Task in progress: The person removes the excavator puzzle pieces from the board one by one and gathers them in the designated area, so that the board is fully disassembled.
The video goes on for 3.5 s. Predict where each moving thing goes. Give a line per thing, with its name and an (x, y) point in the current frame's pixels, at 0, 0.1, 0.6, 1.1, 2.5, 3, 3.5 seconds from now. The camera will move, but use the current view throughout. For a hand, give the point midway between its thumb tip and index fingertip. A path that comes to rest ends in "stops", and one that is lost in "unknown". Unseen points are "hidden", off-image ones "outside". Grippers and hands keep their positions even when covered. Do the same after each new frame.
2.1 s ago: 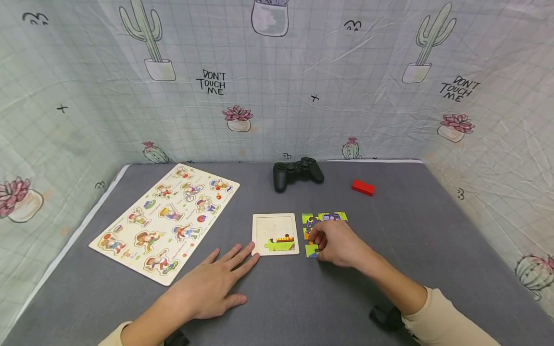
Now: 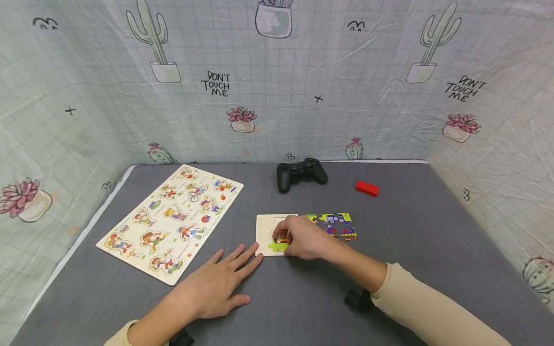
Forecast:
green puzzle piece with side tabs: (277, 246) (277, 246) (278, 246) (278, 245) (285, 242) (303, 237) (317, 238)
right hand: (278, 248) (278, 248) (277, 248) (278, 247) (284, 244) (303, 238) (315, 240)

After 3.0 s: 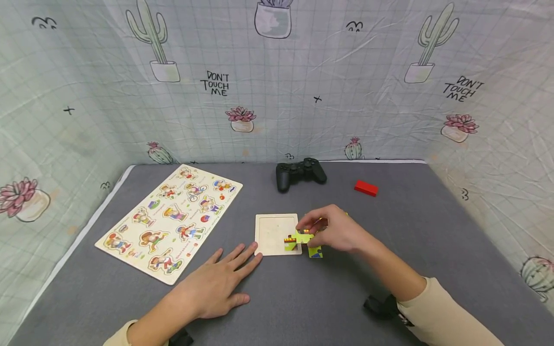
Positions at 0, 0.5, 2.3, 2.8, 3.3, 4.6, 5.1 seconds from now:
green puzzle piece with side tabs: (302, 236) (316, 237) (334, 250) stops
right hand: (302, 238) (315, 239) (333, 251) (332, 252) (332, 253) (333, 254) (333, 248)

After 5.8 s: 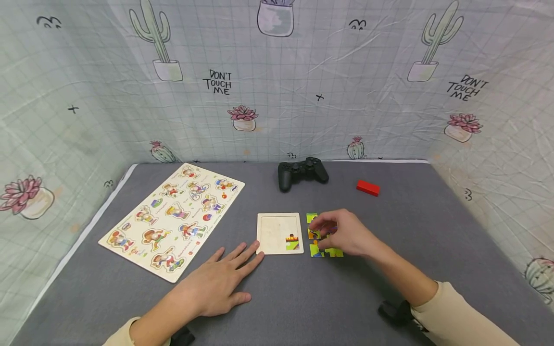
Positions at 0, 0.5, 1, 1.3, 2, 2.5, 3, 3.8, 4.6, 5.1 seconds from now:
green puzzle piece with orange stripe: (293, 242) (293, 242) (293, 242) (292, 243) (292, 243) (292, 243) (293, 243) (305, 240) (332, 240) (341, 242)
right hand: (313, 239) (295, 243) (291, 244) (291, 245) (292, 245) (289, 246) (292, 245) (305, 242) (330, 241) (340, 243)

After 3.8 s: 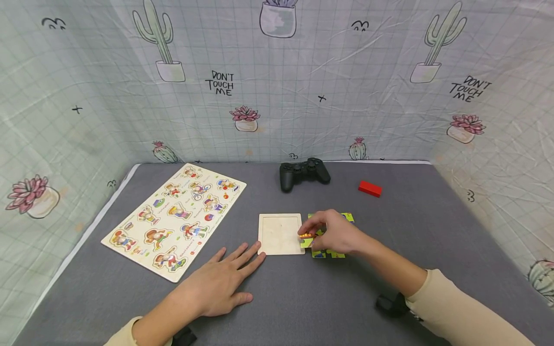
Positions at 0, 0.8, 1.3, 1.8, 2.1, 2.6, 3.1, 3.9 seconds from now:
green puzzle piece with orange stripe: (306, 240) (333, 241) (343, 243) (355, 248) stops
right hand: (306, 242) (331, 242) (341, 244) (353, 248) stops

